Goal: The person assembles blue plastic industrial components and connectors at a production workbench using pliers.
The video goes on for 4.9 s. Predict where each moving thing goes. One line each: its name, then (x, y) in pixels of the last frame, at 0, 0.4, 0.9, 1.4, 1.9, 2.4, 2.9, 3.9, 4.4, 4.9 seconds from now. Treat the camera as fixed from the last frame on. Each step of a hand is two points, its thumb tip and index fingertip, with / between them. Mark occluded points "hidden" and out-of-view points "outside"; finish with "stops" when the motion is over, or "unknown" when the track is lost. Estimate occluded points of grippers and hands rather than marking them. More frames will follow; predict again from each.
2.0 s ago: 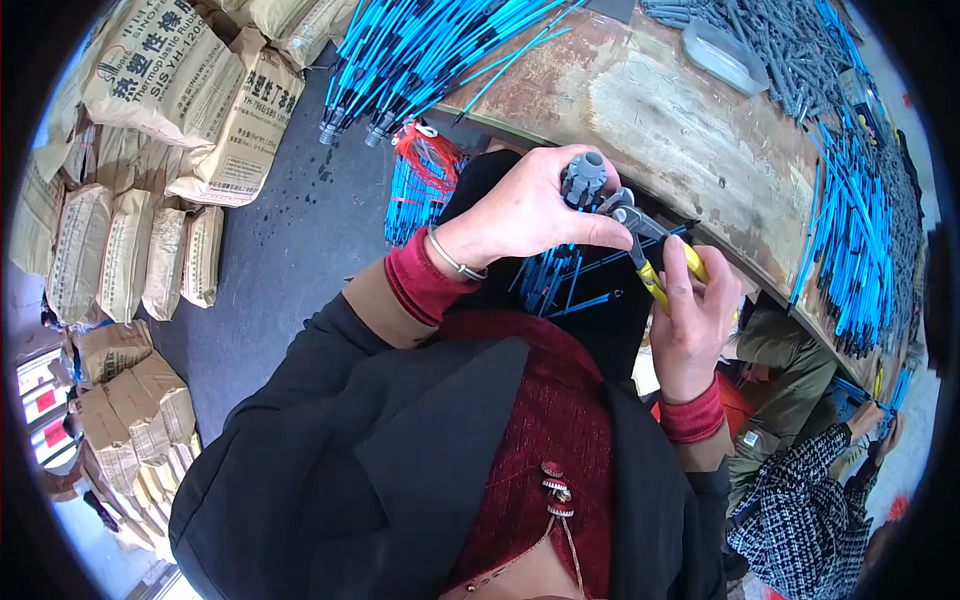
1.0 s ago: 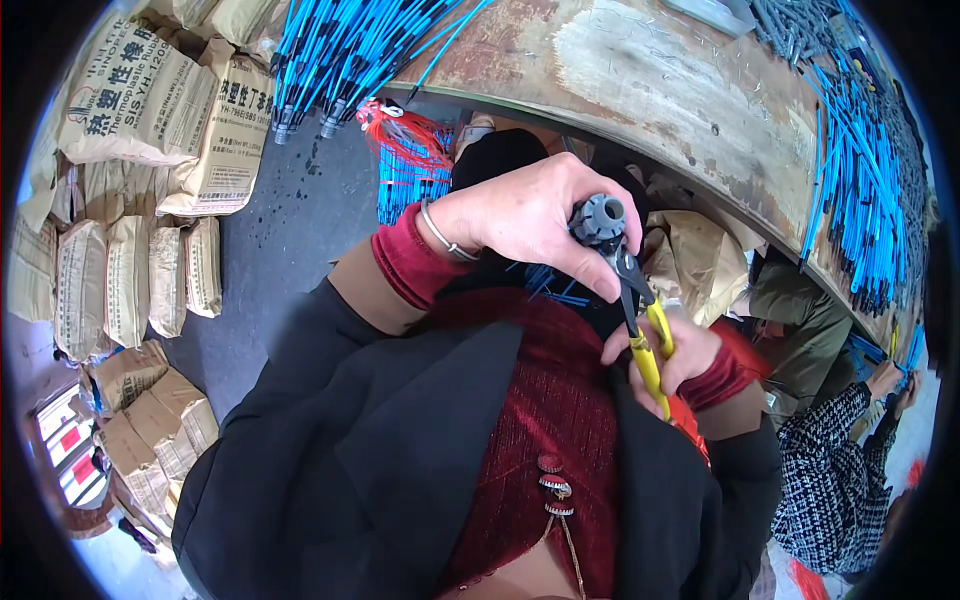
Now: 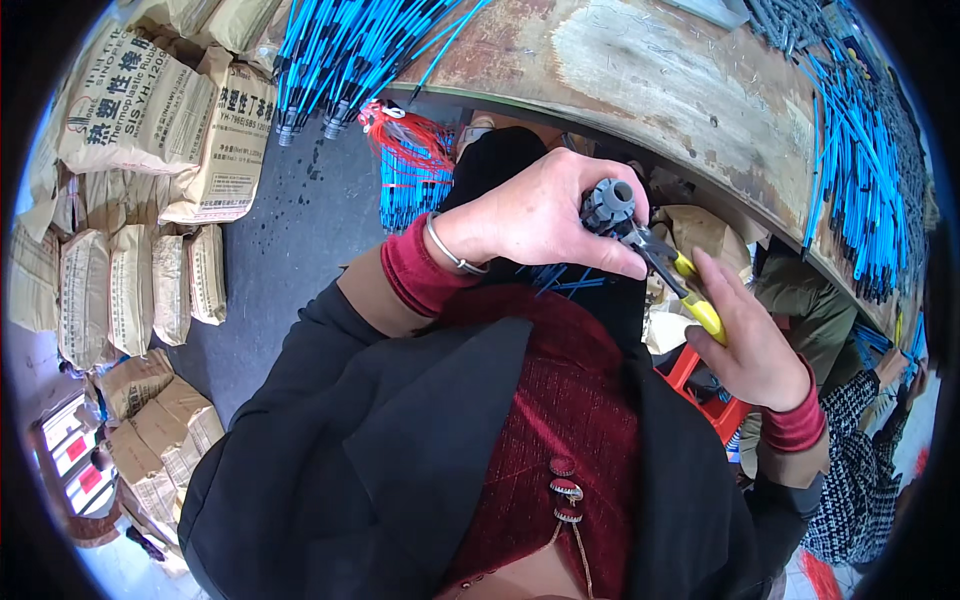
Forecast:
yellow-handled pliers: (672, 271) (655, 276) (641, 270) (745, 131) (742, 138) stops
blue umbrella rib assembly with gray hub: (590, 237) (573, 227) (566, 214) (548, 203) (531, 201) (562, 231) (617, 288) (607, 294) (587, 279) (594, 277)
left hand: (628, 272)/(633, 226) (620, 258)/(622, 218) (603, 246)/(622, 190) (530, 227)/(571, 106) (570, 220)/(555, 144) (335, 129)/(410, 94) (568, 250)/(570, 256) (559, 259)/(578, 278) (575, 242)/(582, 246) (588, 235)/(592, 244)
right hand: (696, 320)/(700, 243) (662, 312)/(658, 274) (660, 312)/(660, 259) (757, 159)/(774, 132) (578, 240)/(567, 182) (654, 281)/(701, 222) (623, 326)/(646, 308) (648, 314)/(653, 266) (627, 275)/(652, 232) (607, 251)/(631, 217)

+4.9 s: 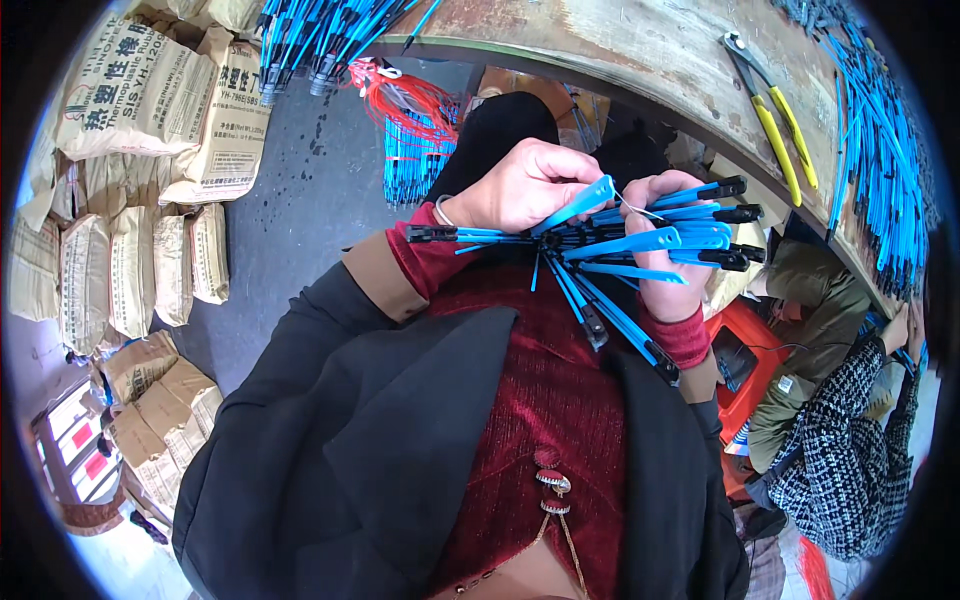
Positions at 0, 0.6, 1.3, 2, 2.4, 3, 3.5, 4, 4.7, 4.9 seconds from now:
blue umbrella rib assembly with gray hub: (607, 243) (614, 236) (624, 187) (596, 237) (591, 232) (593, 197) (591, 209) (596, 210) (591, 241) (622, 221)
left hand: (600, 196)/(605, 206) (602, 202)/(610, 202) (604, 221)/(619, 183) (600, 227)/(598, 213) (601, 240)/(592, 223) (597, 186)/(594, 182) (582, 227)/(584, 208) (595, 223)/(591, 201) (616, 212)/(619, 182) (626, 191)/(637, 154)
right hand: (622, 213)/(649, 176) (611, 211)/(641, 173) (618, 165)/(640, 154) (617, 286)/(609, 220) (607, 257)/(607, 218) (598, 212)/(622, 159) (574, 236)/(603, 145) (565, 226)/(586, 197) (581, 257)/(597, 233) (592, 252)/(610, 232)

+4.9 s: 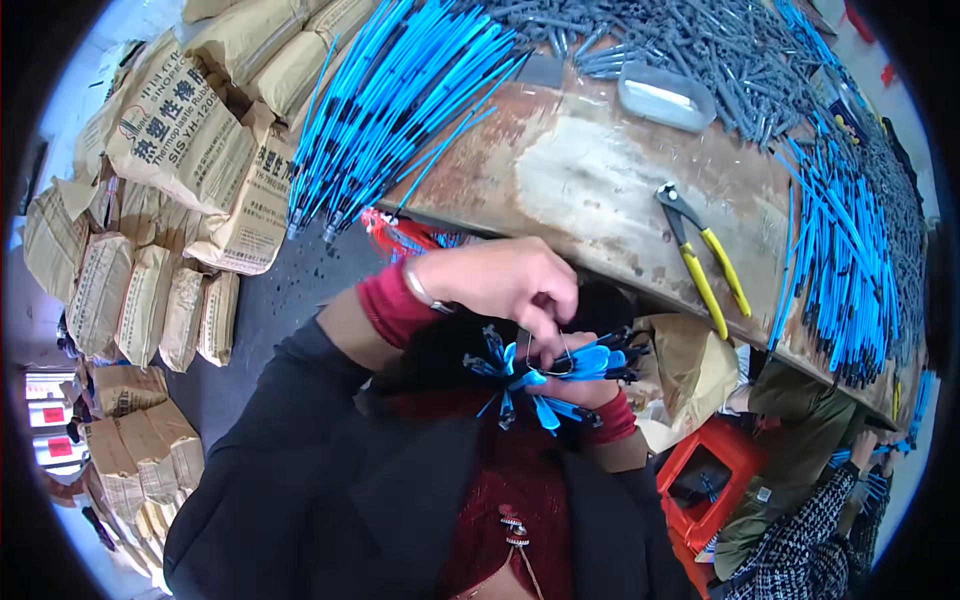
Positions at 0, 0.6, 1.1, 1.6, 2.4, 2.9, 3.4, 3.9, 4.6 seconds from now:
blue umbrella rib assembly with gray hub: (547, 369) (546, 359) (559, 347) (510, 362) (505, 357) (522, 327) (532, 366) (538, 377) (543, 376)
gray plastic notched tube connector: hidden hidden (644, 90) (514, 326) (501, 344) (523, 315) (529, 355) (544, 363) (546, 366)
left hand: (544, 348)/(559, 317) (602, 31)/(601, 20) (644, 109)/(680, 74) (496, 332)/(526, 306) (483, 344)/(513, 333) (498, 338)/(521, 308) (521, 370)/(530, 345) (530, 382)/(545, 358) (534, 382)/(556, 346)
right hand: (527, 391)/(543, 376) (535, 369)/(552, 360) (547, 358)/(563, 350) (504, 372)/(510, 350) (500, 363)/(519, 335) (509, 340)/(529, 317) (569, 364)/(557, 351) (549, 400)/(558, 382) (547, 384)/(564, 359)

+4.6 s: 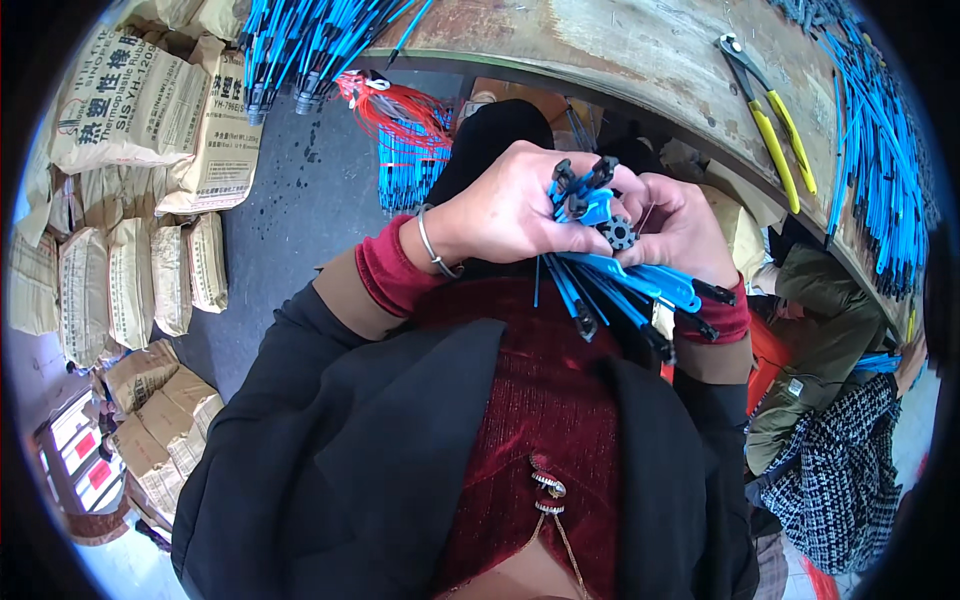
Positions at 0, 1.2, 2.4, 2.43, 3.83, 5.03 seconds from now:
yellow-handled pliers: (763, 105) (763, 105) (763, 105) (763, 105) (673, 262) (632, 306)
blue umbrella rib assembly with gray hub: (612, 244) (568, 219) (561, 208) (563, 202) (588, 201) (586, 234)
gray plastic notched tube connector: (615, 232) (571, 211) (559, 202) (561, 196) (578, 203) (579, 230)
left hand: (607, 253)/(629, 206) (560, 233)/(565, 179) (571, 219)/(567, 185) (571, 218)/(568, 183) (597, 247)/(613, 192) (570, 285)/(607, 237)
right hand: (613, 256)/(631, 224) (554, 233)/(574, 159) (572, 230)/(568, 198) (573, 227)/(570, 197) (662, 274)/(697, 233) (644, 339)/(624, 284)

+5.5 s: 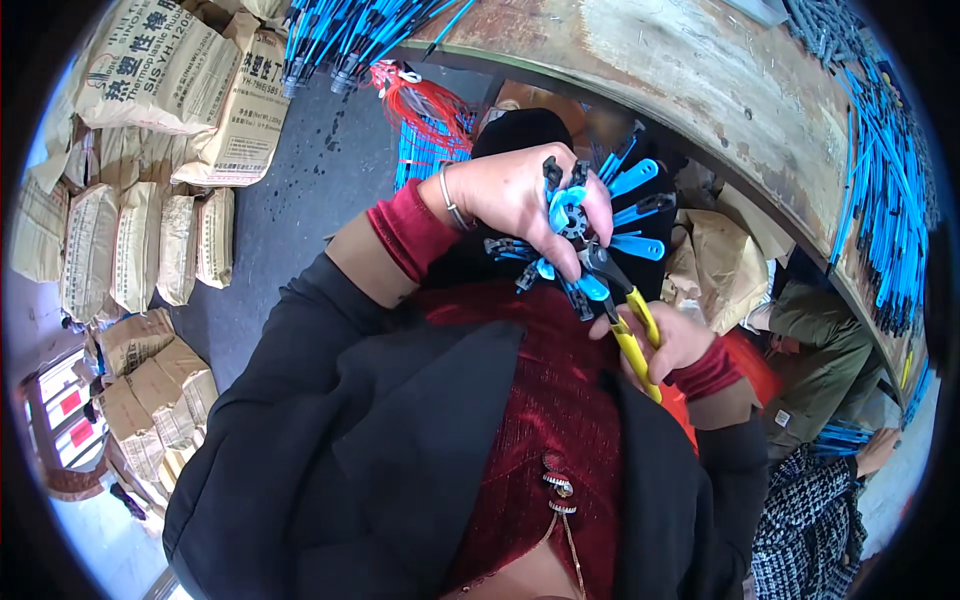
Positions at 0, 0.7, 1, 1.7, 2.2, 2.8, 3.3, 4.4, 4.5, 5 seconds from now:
yellow-handled pliers: (624, 312) (624, 282) (647, 279) (653, 288) (642, 286) (638, 270) (812, 210) (820, 130) stops
blue umbrella rib assembly with gray hub: (581, 225) (580, 215) (596, 228) (595, 234) (581, 223) (587, 194) (513, 6) outside stops
gray plastic notched tube connector: (574, 220) (571, 209) (588, 223) (585, 230) (571, 221) (579, 195) hidden hidden hidden hidden
left hand: (567, 280)/(604, 240) (577, 275)/(600, 230) (598, 275)/(606, 230) (585, 285)/(601, 245) (582, 275)/(594, 230) (597, 255)/(599, 215) outside unknown
right hand: (646, 387)/(599, 334) (646, 350)/(614, 285) (671, 314)/(665, 241) (690, 318)/(676, 278) (657, 319)/(650, 311) (648, 307)/(651, 303) (785, 248)/(782, 225) (884, 187)/(888, 181) (914, 192)/(915, 191) (882, 131)/(886, 133)

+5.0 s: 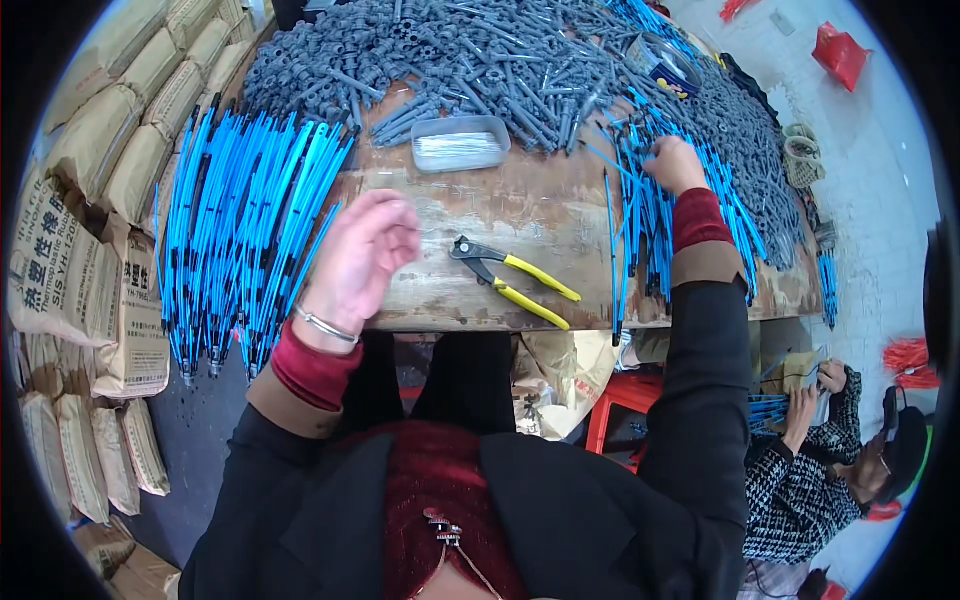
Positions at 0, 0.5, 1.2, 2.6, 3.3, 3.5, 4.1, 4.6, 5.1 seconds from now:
blue folding rib with black joints: (638, 157) (550, 261) (508, 276) (514, 260) (509, 261) (510, 264) (496, 264) (507, 259) (510, 256)
blue folding rib with black joints: hidden hidden hidden (531, 249) (514, 263) (513, 268) (502, 265) (513, 263) (516, 258)
blue folding rib with black joints: hidden hidden hidden hidden hidden (714, 199) (604, 144) (530, 257) (527, 243)
left hand: (400, 205)/(404, 200) (530, 198)/(547, 210) (502, 233)/(513, 239) (507, 211)/(510, 205) (481, 208)/(495, 200) (487, 230)/(503, 230) (473, 199)/(487, 196) (504, 210)/(507, 203) (478, 201)/(491, 192)
right hand: (656, 157)/(663, 153) (579, 279)/(586, 274) (724, 204)/(734, 213) (549, 273)/(571, 225) (713, 194)/(720, 195) (711, 192)/(721, 194) (612, 147)/(615, 142) (533, 271)/(548, 273) (532, 254)/(546, 257)

